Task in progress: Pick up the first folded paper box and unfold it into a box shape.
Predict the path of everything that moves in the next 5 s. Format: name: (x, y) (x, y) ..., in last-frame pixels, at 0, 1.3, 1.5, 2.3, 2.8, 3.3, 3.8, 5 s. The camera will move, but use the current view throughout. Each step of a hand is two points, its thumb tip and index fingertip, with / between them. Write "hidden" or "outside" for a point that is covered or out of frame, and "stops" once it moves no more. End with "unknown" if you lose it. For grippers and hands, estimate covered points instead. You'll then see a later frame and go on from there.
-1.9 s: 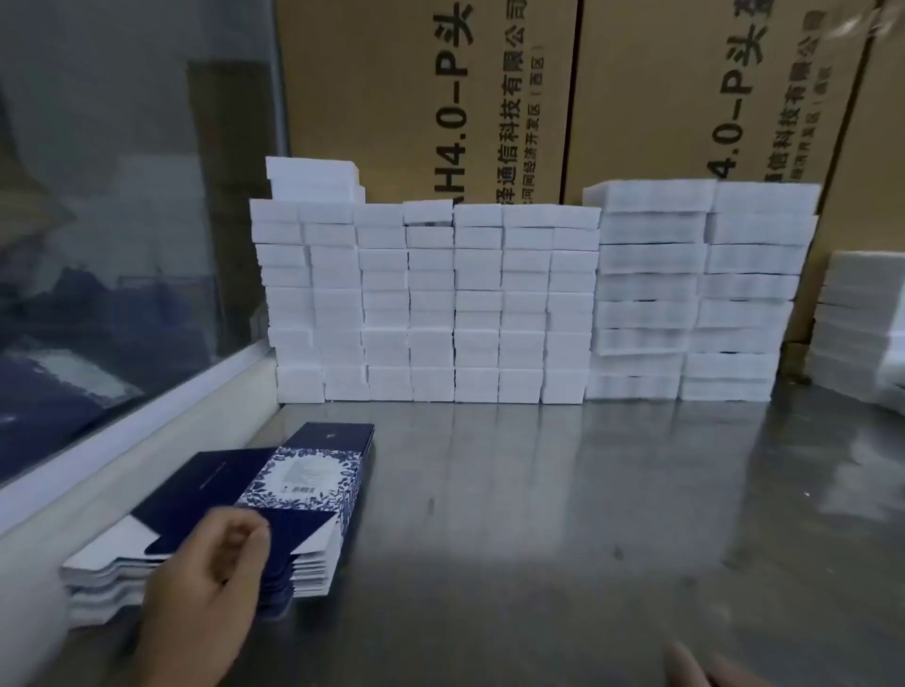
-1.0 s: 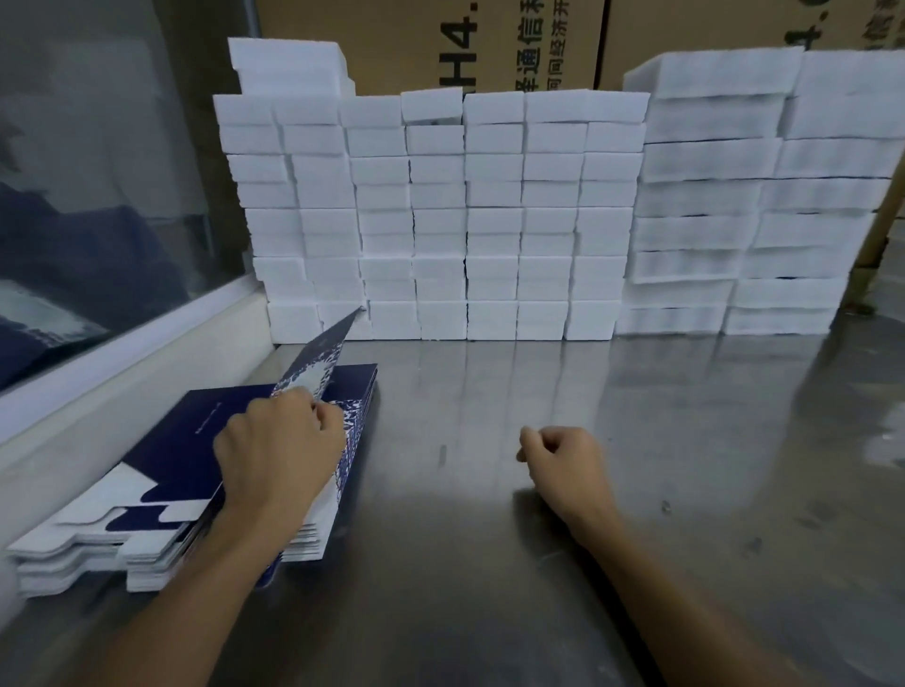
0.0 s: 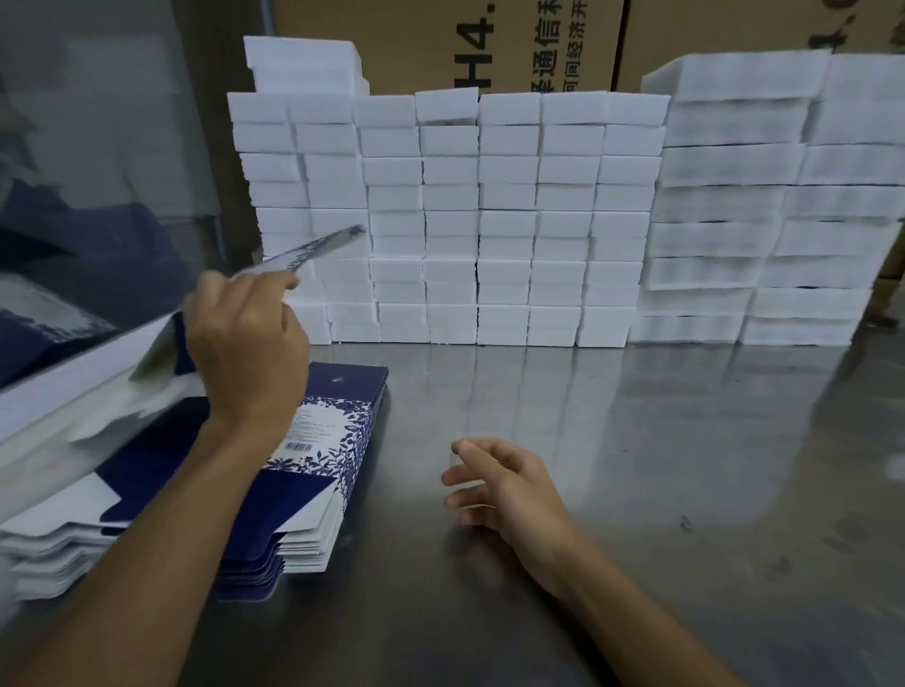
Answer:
navy floral paper box: (191, 333) (509, 384) (497, 394) (457, 402) (486, 404) (488, 394) (483, 396) (472, 377)
left hand: (256, 305)/(281, 281) (424, 411)/(418, 379) (446, 397)/(450, 408) (427, 407)/(445, 388) (414, 413)/(408, 444) (409, 404)/(410, 435) (404, 405)/(409, 432) (456, 438)/(472, 475)
right hand: (456, 445)/(449, 452) (589, 394)/(588, 361) (567, 385)/(564, 348) (443, 524)/(496, 388) (575, 391)/(550, 424) (582, 400)/(570, 392) (531, 428)/(528, 399) (497, 432)/(490, 480)

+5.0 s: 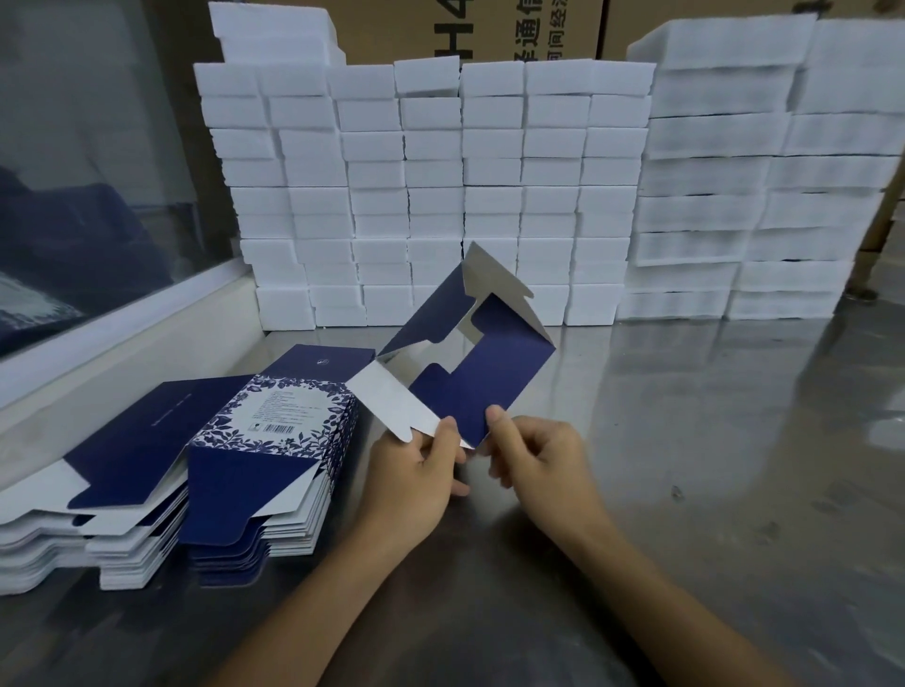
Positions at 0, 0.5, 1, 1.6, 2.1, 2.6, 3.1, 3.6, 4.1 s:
navy floral paper box: (460, 354) (468, 363) (475, 367) (485, 375) (481, 387) (461, 392) stops
left hand: (445, 418)/(462, 454) (445, 422)/(462, 458) (457, 426)/(452, 474) (448, 428)/(438, 437) (461, 434)/(426, 336) (444, 391)/(427, 378) (446, 386)/(430, 396) (435, 386)/(424, 388) (438, 391)/(422, 385)
right hand: (486, 409)/(481, 458) (484, 412)/(481, 468) (526, 391)/(511, 450) (553, 403)/(546, 444) (558, 410)/(536, 362) (526, 389)/(520, 380) (535, 388)/(538, 407) (510, 423)/(523, 445) (511, 454)/(519, 425)

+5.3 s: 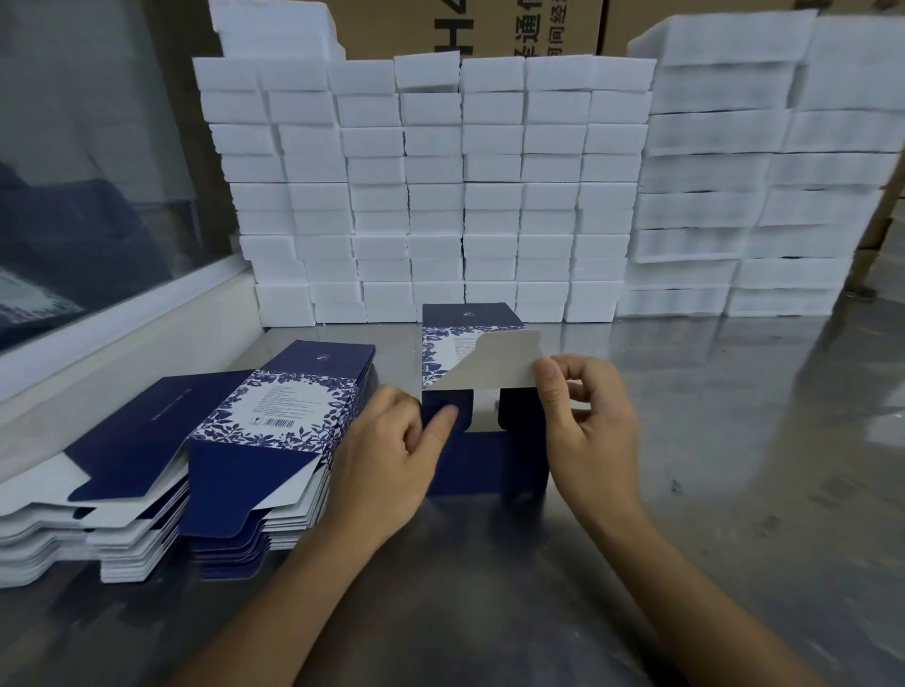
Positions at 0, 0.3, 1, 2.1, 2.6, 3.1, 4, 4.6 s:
navy floral paper box: (482, 404) (482, 399) (492, 396) (488, 400) (481, 400) (476, 395) (466, 366) (475, 356)
left hand: (453, 406)/(407, 451) (455, 425)/(425, 475) (448, 445)/(432, 480) (451, 396)/(457, 375) (446, 396)/(445, 373) (461, 420)/(412, 355) (468, 434)/(404, 344) (429, 401)/(418, 380)
right hand: (549, 358)/(544, 378) (553, 362)/(544, 377) (577, 360)/(549, 376) (481, 395)/(481, 387) (498, 397)/(500, 380) (524, 385)/(524, 368) (493, 407)/(525, 354) (536, 400)/(544, 372)

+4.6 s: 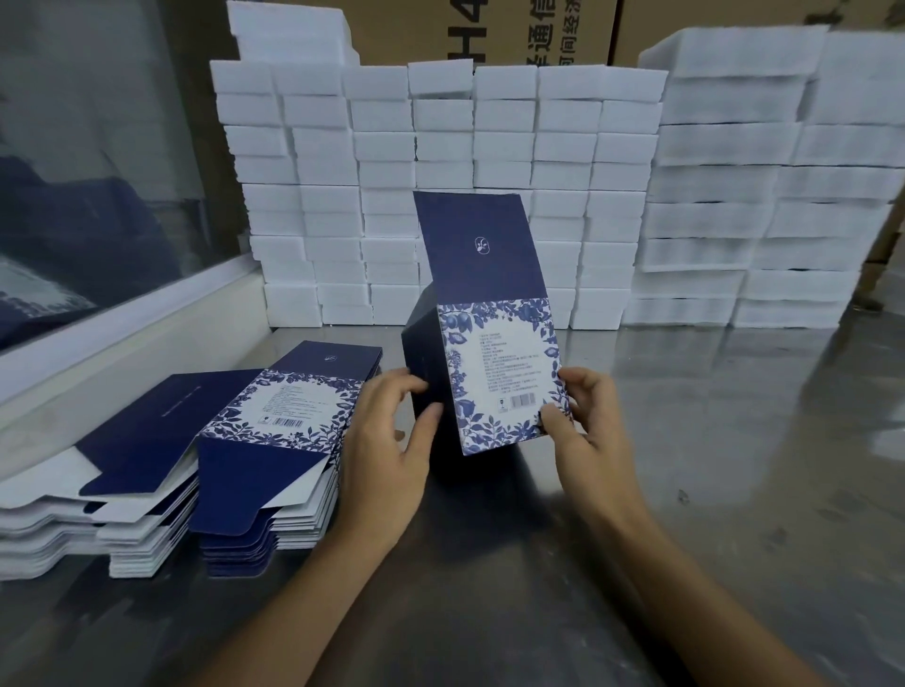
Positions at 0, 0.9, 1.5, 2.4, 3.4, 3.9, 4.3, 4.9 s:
navy floral paper box: (485, 361) (496, 403) (482, 379) (497, 386) (497, 410) (508, 397) (502, 394) (506, 389)
left hand: (438, 405)/(427, 384) (492, 455)/(442, 420) (494, 455)/(435, 372) (498, 468)/(441, 366) (486, 435)/(440, 342) (470, 404)/(477, 407) (453, 412)/(434, 448) (460, 410)/(441, 469)
right hand: (545, 406)/(553, 379) (570, 379)/(546, 388) (515, 393)/(523, 468) (567, 386)/(562, 445) (566, 361)/(528, 368) (577, 355)/(556, 365) (542, 384)/(558, 358) (567, 366)/(568, 350)

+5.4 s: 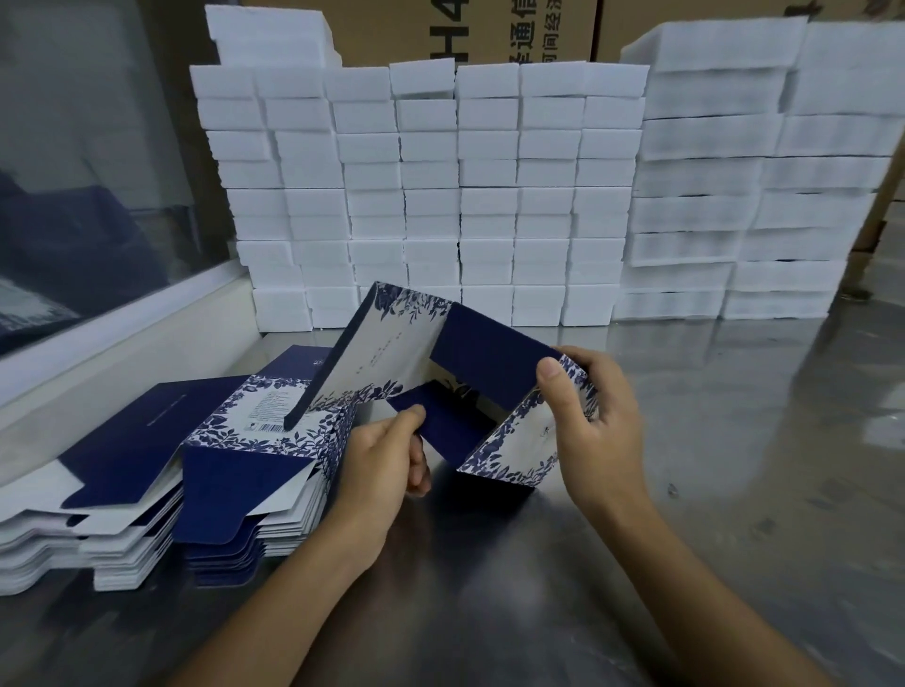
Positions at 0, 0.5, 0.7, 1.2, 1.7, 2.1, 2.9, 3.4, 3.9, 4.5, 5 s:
navy floral paper box: (488, 394) (489, 395) (485, 396) (477, 390) (477, 380) (459, 408) (487, 416) (495, 417) (487, 414) (481, 410) (482, 405)
left hand: (419, 410)/(412, 460) (398, 387)/(398, 421) (400, 384)/(418, 393) (403, 387)/(409, 383) (446, 416)/(397, 331) (461, 427)/(393, 354) (442, 400)/(444, 363) (450, 397)/(456, 372) (444, 401)/(441, 363) (447, 409)/(429, 359) (458, 416)/(419, 342)
right hand: (552, 361)/(546, 352) (552, 354)/(537, 352) (528, 363)/(542, 355) (542, 361)/(506, 370) (552, 381)/(529, 375) (569, 354)/(527, 348) (518, 377)/(511, 367) (478, 394)/(469, 384) (502, 389)/(501, 378) (560, 370)/(539, 364) (469, 448)/(552, 340)

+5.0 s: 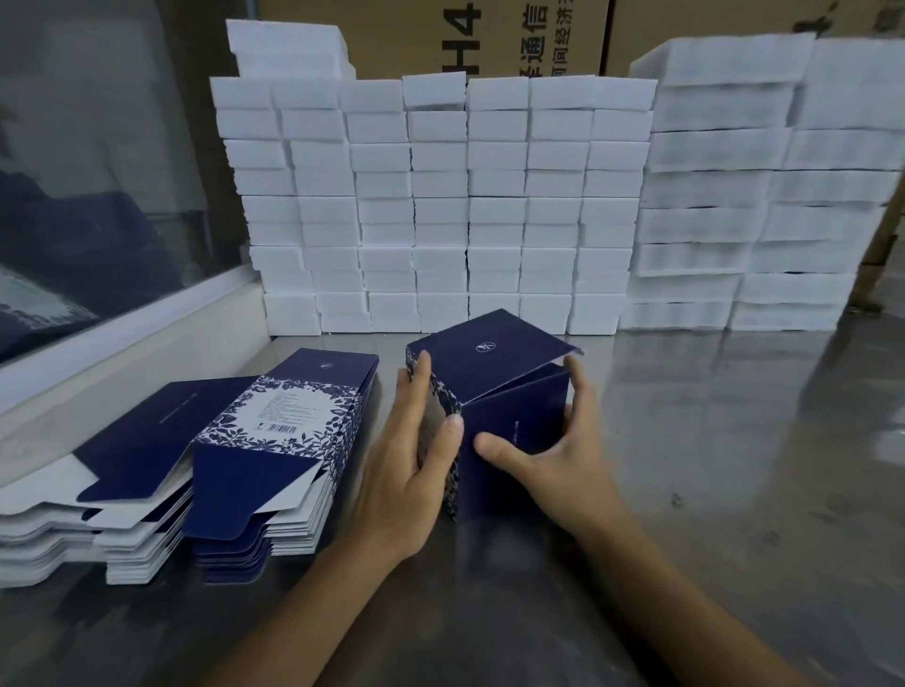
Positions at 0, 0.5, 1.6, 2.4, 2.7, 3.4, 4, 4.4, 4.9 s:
navy floral paper box: (488, 411) (453, 406) (481, 423) (494, 422) (492, 420) (492, 410) (497, 373) (441, 337) (405, 313)
left hand: (464, 421)/(427, 348) (433, 407)/(395, 349) (444, 401)/(428, 349) (450, 400)/(457, 378) (447, 399)/(449, 377) (465, 428)/(446, 361) (470, 427)/(455, 394) (420, 406)/(418, 406) (427, 410)/(424, 415)
right hand: (474, 453)/(558, 348) (499, 428)/(518, 379) (530, 387)/(536, 356) (486, 401)/(480, 385) (515, 396)/(512, 383) (542, 397)/(544, 364) (450, 412)/(552, 336) (401, 360)/(473, 300) (404, 356)/(425, 330)

